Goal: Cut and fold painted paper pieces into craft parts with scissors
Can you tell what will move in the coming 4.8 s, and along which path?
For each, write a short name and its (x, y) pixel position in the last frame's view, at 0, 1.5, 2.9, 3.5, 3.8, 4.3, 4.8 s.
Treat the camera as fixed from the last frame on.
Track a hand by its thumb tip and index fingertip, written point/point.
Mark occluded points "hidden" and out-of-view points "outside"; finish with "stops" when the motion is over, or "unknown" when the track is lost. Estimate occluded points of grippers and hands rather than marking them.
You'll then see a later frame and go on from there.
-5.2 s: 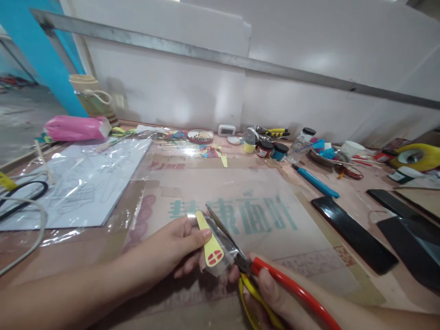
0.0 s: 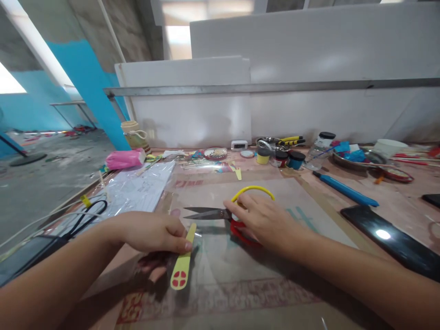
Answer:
scissors with red and yellow handles: (232, 216) (218, 222) (208, 218) (247, 222) (228, 209) (202, 195) (208, 204)
yellow paper piece with red motif: (184, 259) (175, 242) (160, 233) (164, 248) (152, 235) (142, 197) (141, 200)
clear plastic sheet: (247, 270) (235, 273) (228, 266) (235, 261) (232, 249) (235, 236) (240, 235)
left hand: (199, 247)/(164, 274) (184, 232)/(158, 255) (170, 227)/(140, 245) (174, 246)/(146, 251) (161, 232)/(144, 235) (146, 196)/(128, 207) (146, 198)/(133, 210)
right hand: (238, 218)/(226, 207) (221, 222)/(210, 202) (212, 215)/(203, 204) (259, 224)/(245, 214) (219, 224)/(221, 224) (194, 177)/(192, 208) (203, 218)/(205, 217)

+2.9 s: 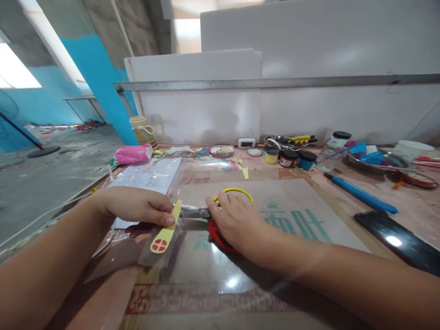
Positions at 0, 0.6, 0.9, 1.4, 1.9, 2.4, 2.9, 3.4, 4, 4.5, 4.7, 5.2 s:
scissors with red and yellow handles: (214, 217) (255, 223) (237, 209) (214, 194) (220, 204) (211, 174) (201, 179) (255, 180) (269, 190) stops
yellow paper piece with red motif: (167, 230) (171, 245) (159, 231) (149, 193) (149, 196) (152, 198) (152, 201) (169, 162) (244, 183) (245, 202) (255, 200) (247, 217)
clear plastic sheet: (234, 266) (241, 261) (237, 249) (241, 236) (246, 236) (252, 236) (252, 235) (252, 242) (238, 262) (252, 266) stops
left hand: (177, 225)/(148, 242) (181, 244)/(153, 247) (168, 229)/(151, 231) (154, 192)/(136, 203) (153, 194)/(140, 206) (155, 194)/(142, 207) (153, 199)/(144, 208) (167, 158)/(161, 177) (248, 178)/(238, 194) (255, 206)/(244, 217) (249, 200)/(240, 211) (245, 201)/(244, 216)
right hand: (219, 214)/(210, 202) (267, 225)/(252, 214) (227, 224)/(228, 223) (202, 175)/(199, 206) (211, 218)/(212, 216) (212, 176)/(210, 172) (210, 176)/(207, 179) (258, 182)/(248, 173) (270, 304)/(240, 275) (246, 215)/(252, 208) (253, 209)/(256, 210) (257, 197)/(254, 201)

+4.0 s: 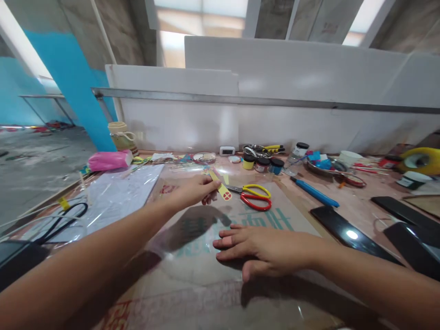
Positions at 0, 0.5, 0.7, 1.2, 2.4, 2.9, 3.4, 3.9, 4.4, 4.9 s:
yellow paper piece with red motif: (221, 186) (221, 203) (230, 201) (223, 216) (221, 213) (217, 212) (228, 217) (225, 216) (224, 218) (221, 213)
clear plastic sheet: (213, 257) (223, 255) stops
left hand: (224, 181)/(215, 195) (229, 205)/(221, 217) (224, 200)/(217, 212) (221, 202)/(221, 215) (218, 202)/(214, 213) (215, 209)/(221, 201) (227, 217)/(221, 222) (229, 228)/(227, 218) (229, 227)/(221, 220) (229, 232)/(228, 231)
right hand: (237, 286)/(214, 267) (222, 214)/(227, 208) (227, 208)/(232, 210) (232, 198)/(230, 202) (232, 208)/(224, 208) (234, 215)/(220, 214) (234, 224)/(238, 236) (234, 244)/(236, 246) (230, 236)/(240, 246) (231, 238)/(231, 245)

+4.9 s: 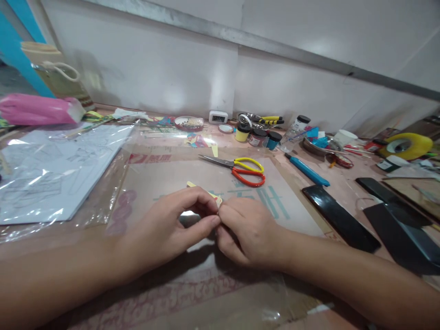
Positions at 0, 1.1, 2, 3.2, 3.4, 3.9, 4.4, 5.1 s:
yellow paper piece with red motif: (206, 192) (206, 194) (207, 194) (207, 194) (209, 198) (210, 198) (213, 200) (214, 200)
left hand: (216, 217)/(215, 216) (209, 217)/(211, 226) (211, 221)/(209, 227) (211, 217)/(205, 224) (209, 217)/(209, 229) (212, 225)/(212, 227) (216, 225)/(212, 216) (212, 214)/(214, 214)
right hand: (219, 225)/(217, 232) (211, 225)/(213, 230) (212, 228)/(213, 235) (210, 227)/(213, 236) (211, 228)/(212, 238) (214, 229)/(220, 241) (214, 228)/(222, 242) (214, 225)/(226, 242)

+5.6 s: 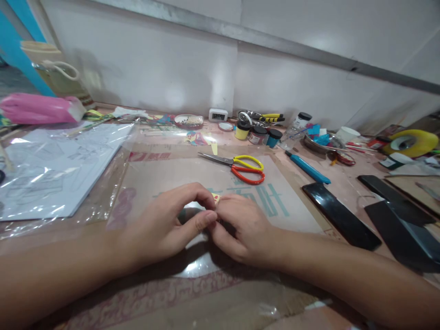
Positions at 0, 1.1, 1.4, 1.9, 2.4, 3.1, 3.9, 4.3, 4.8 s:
yellow paper piece with red motif: (212, 197) (214, 197) (214, 197) (211, 195) (206, 190) (208, 191) (213, 198) stops
right hand: (213, 222)/(223, 238) (219, 216)/(216, 234) (220, 212)/(215, 232) (219, 214)/(224, 233) (218, 216)/(218, 228) (214, 220)/(212, 230) (223, 221)/(220, 234) (222, 220)/(220, 233) (220, 217)/(225, 234)

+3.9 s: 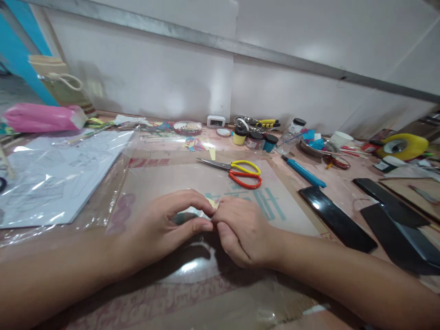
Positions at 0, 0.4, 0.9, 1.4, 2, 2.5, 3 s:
left hand: (208, 221)/(213, 217) (204, 217)/(213, 217) (204, 220)/(215, 217) (206, 222)/(215, 220) (204, 219)/(212, 219) (204, 218)/(205, 221) (203, 218)/(203, 224)
right hand: (220, 225)/(217, 238) (218, 224)/(217, 237) (217, 221)/(222, 238) (218, 223)/(220, 237) (214, 225)/(210, 232) (208, 226)/(207, 232) (211, 230)/(209, 243)

